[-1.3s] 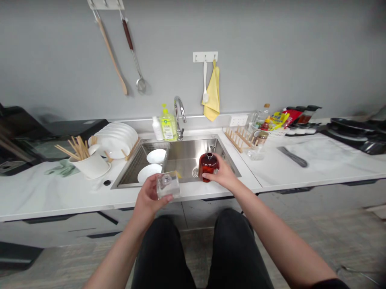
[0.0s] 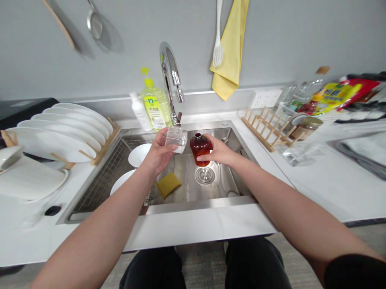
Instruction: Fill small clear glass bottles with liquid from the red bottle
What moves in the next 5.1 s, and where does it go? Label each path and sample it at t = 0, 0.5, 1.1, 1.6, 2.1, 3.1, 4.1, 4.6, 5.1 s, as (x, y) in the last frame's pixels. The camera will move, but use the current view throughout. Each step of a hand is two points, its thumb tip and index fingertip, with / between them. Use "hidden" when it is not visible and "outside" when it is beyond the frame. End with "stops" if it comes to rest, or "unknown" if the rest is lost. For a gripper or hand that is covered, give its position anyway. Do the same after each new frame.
left hand: (178, 148)/(170, 130) (178, 148)/(171, 131) (181, 146)/(176, 133) (182, 148)/(177, 131) (182, 149)/(178, 130) (182, 148)/(174, 129) stops

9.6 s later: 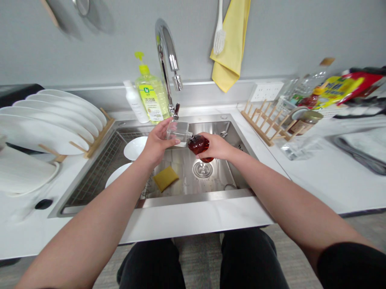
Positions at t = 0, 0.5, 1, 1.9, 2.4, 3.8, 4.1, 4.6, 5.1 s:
red bottle: (200, 146) (200, 146) (199, 147) (199, 147) (199, 147) (195, 150) stops
square clear glass bottle: (177, 133) (178, 133) (178, 133) (178, 133) (178, 133) (175, 132) (175, 132) (174, 129) (175, 126)
left hand: (181, 143)/(173, 119) (181, 143)/(172, 118) (181, 143)/(172, 118) (181, 143)/(172, 118) (181, 143)/(172, 117) (179, 144)/(169, 114) (178, 145)/(169, 114) (177, 141)/(168, 107) (177, 141)/(172, 102)
right hand: (197, 157)/(195, 141) (197, 158)/(195, 142) (197, 158)/(195, 142) (197, 158)/(195, 142) (197, 159)/(195, 143) (192, 162)/(190, 143) (191, 164)/(188, 143) (189, 164)/(186, 142) (187, 164)/(184, 142)

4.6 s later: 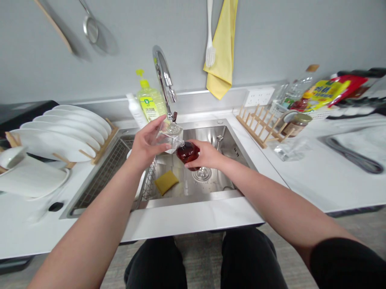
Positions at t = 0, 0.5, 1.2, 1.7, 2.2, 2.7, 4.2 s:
square clear glass bottle: (170, 136) (170, 133) (173, 129) (174, 127) (176, 126) (179, 123) (173, 128)
left hand: (172, 147)/(164, 117) (172, 147)/(167, 113) (176, 145)/(177, 108) (176, 144)/(180, 108) (179, 141)/(183, 108) (182, 139)/(187, 103) (176, 141)/(169, 107)

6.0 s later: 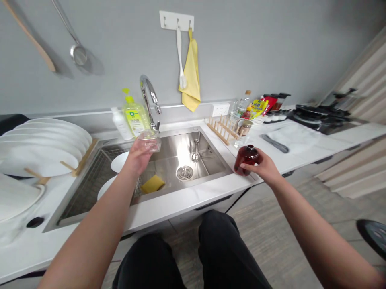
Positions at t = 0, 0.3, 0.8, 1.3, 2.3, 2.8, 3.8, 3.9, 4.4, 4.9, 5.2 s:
red bottle: (247, 160) (258, 155) stops
square clear glass bottle: (148, 144) (153, 144) (161, 156) (174, 186) (177, 188) (177, 189) (181, 189) stops
white pump cap: (12, 231) (12, 231) (12, 231) (12, 231) outside outside (170, 177) (172, 179) (173, 181) (177, 184) (179, 185)
left hand: (151, 147)/(148, 135) (153, 147)/(149, 137) (163, 163)/(153, 152) (176, 194)/(169, 175) (15, 233)/outside (13, 230)/(3, 227) (174, 178)/(167, 176) (172, 181)/(172, 177) (172, 184)/(176, 180) (174, 189)/(182, 173) (175, 188)/(181, 179)
right hand: (239, 164)/(245, 151) (251, 158)/(257, 148) (241, 177)/(241, 168) (177, 199)/(174, 167) (177, 196)/(178, 179) stops

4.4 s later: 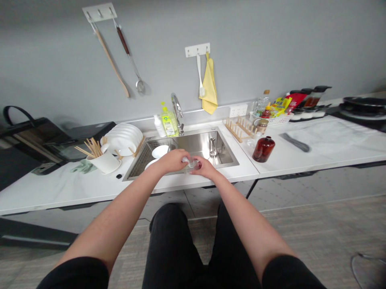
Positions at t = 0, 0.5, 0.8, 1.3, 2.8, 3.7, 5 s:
square clear glass bottle: (191, 166) (191, 164) (192, 165) (192, 163) hidden (109, 177) (109, 177)
white pump cap: (186, 160) (187, 161) (189, 161) (188, 161) hidden (100, 176) (100, 176)
left hand: (186, 163)/(189, 161) (186, 166)/(193, 157) (187, 165)/(192, 160) (189, 164)/(193, 153) unknown
right hand: (188, 174)/(190, 160) (189, 174)/(190, 160) (189, 174)/(190, 161) (189, 173)/(191, 160) (190, 169)/(189, 160) (191, 165)/(192, 162) (250, 141)/(254, 135)

